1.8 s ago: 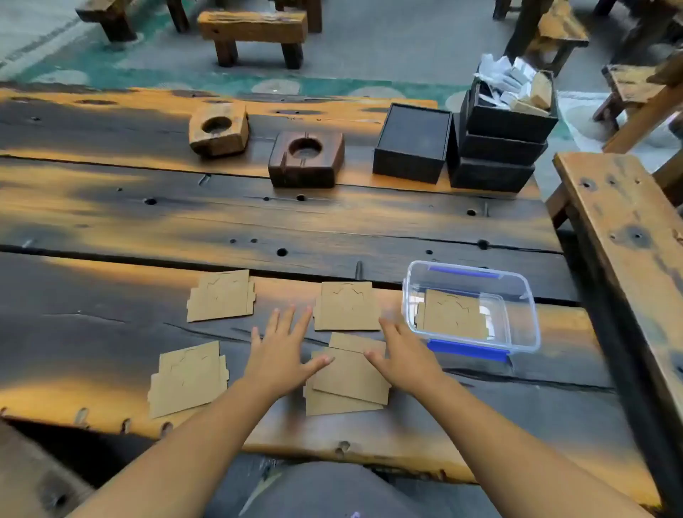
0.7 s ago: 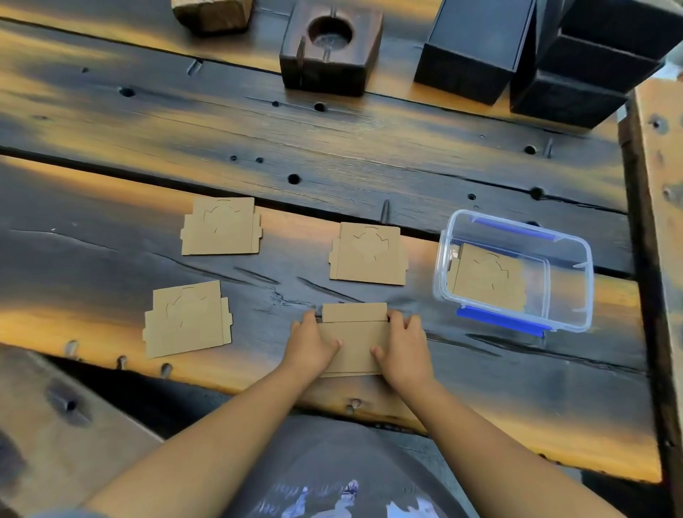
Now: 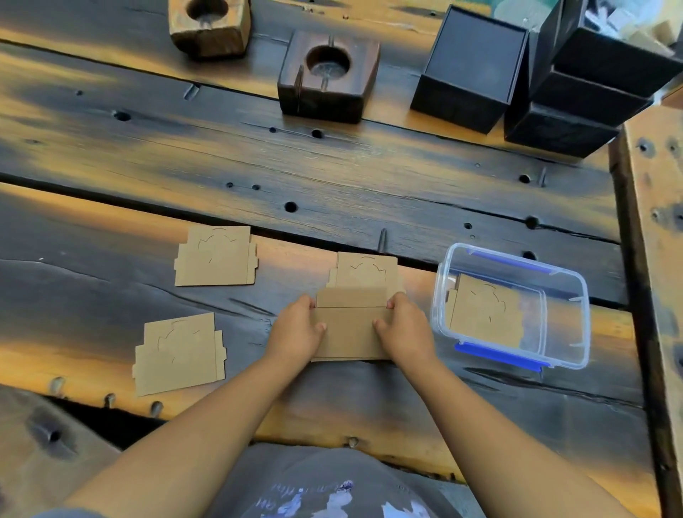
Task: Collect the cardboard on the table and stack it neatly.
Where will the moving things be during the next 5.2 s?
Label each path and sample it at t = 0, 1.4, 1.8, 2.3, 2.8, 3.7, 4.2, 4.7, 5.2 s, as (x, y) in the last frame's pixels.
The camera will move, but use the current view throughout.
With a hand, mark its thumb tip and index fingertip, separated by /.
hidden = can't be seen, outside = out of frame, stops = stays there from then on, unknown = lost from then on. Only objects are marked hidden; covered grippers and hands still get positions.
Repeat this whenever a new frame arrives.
stack of brown cardboard pieces: (350, 326) (355, 297) (291, 328) (200, 280) (203, 251) (207, 262) (174, 325) (165, 355) (165, 357)
left hand: (322, 322)/(315, 311) (340, 299)/(321, 288) (269, 336)/(256, 326) (179, 283)/(176, 265) (185, 256)/(180, 239) (187, 262)/(184, 259) (158, 331)/(145, 332) (151, 360)/(138, 356) (152, 365)/(140, 357)
right hand: (379, 319)/(388, 312) (388, 293)/(387, 278) (328, 316)/(328, 303) (246, 274)/(245, 261) (245, 252)/(250, 239) (237, 267)/(253, 265) (217, 321)/(223, 314) (217, 352)/(214, 339) (206, 347)/(220, 339)

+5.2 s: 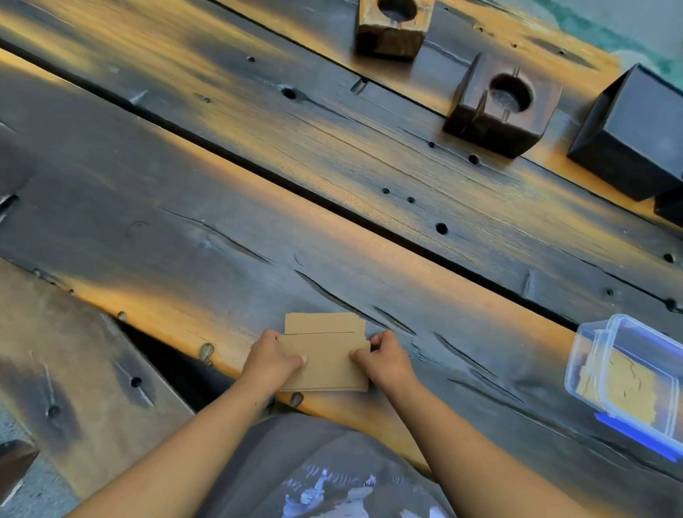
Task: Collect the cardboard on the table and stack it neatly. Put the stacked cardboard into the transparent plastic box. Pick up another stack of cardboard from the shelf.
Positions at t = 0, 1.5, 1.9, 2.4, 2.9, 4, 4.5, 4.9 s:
stack of brown cardboard pieces: (323, 354) outside outside outside outside hidden hidden hidden
left hand: (305, 356)/(287, 343) outside/(676, 358) (652, 381)/(634, 352) (613, 386)/(589, 359) (615, 390)/(595, 353) outside unknown
right hand: (356, 351)/(368, 347) outside outside (657, 408)/(652, 399) (670, 419)/(673, 399) outside unknown

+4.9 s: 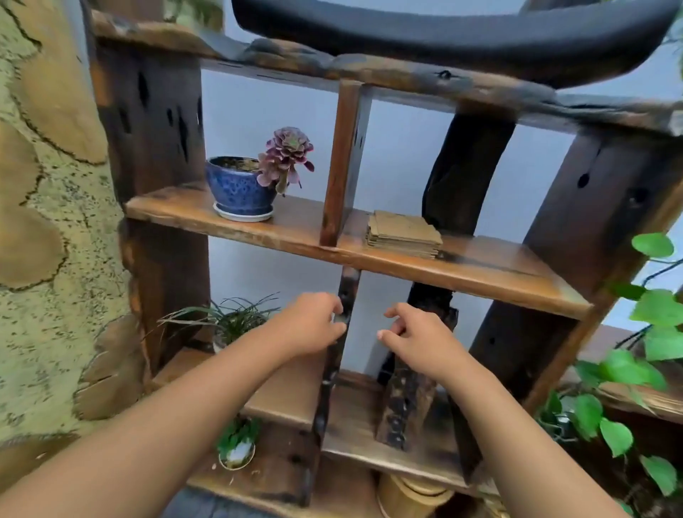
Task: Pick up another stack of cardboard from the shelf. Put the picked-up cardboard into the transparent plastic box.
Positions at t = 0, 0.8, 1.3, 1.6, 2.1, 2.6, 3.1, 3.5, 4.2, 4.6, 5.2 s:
stack of die-cut cardboard pieces: (403, 234) (401, 231) (408, 227) (416, 235) (444, 371) outside hidden hidden hidden hidden hidden
left hand: (345, 323)/(341, 311) (395, 223)/(375, 222) (400, 235)/(383, 224) (403, 245)/(380, 227) (419, 373)/(410, 335) outside unknown
right hand: (377, 330)/(382, 313) (418, 229)/(433, 231) (421, 234)/(437, 231) (426, 248)/(440, 245) (459, 399)/(480, 386) outside unknown

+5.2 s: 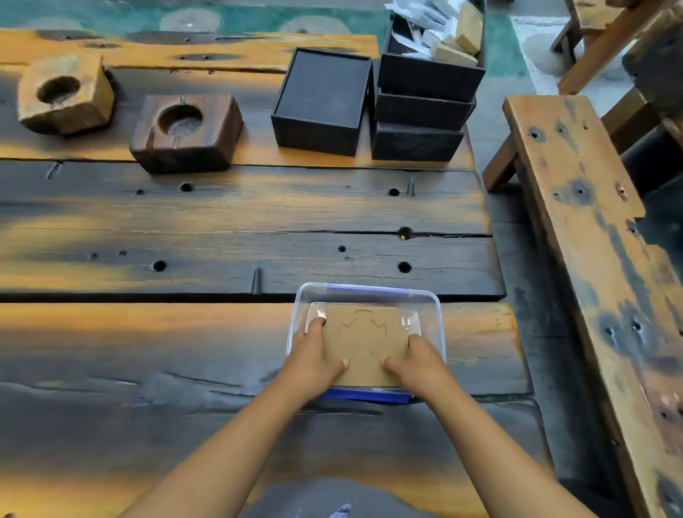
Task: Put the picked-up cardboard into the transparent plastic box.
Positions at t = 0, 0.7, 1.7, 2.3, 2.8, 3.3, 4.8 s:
stack of die-cut cardboard pieces: (364, 345) (361, 347) (367, 342) (365, 342) (367, 341) (364, 344) (368, 328)
left hand: (350, 360)/(327, 318) (352, 349)/(331, 333) (353, 353)/(342, 345) (352, 354)/(323, 328) (355, 359)/(330, 342) (344, 364)/(320, 344) (358, 337)/(325, 305)
right hand: (385, 359)/(397, 350) (366, 348)/(388, 341) (374, 345)/(394, 326) (375, 354)/(400, 329) (375, 352)/(396, 344) (377, 347)/(395, 326) (396, 334)/(412, 290)

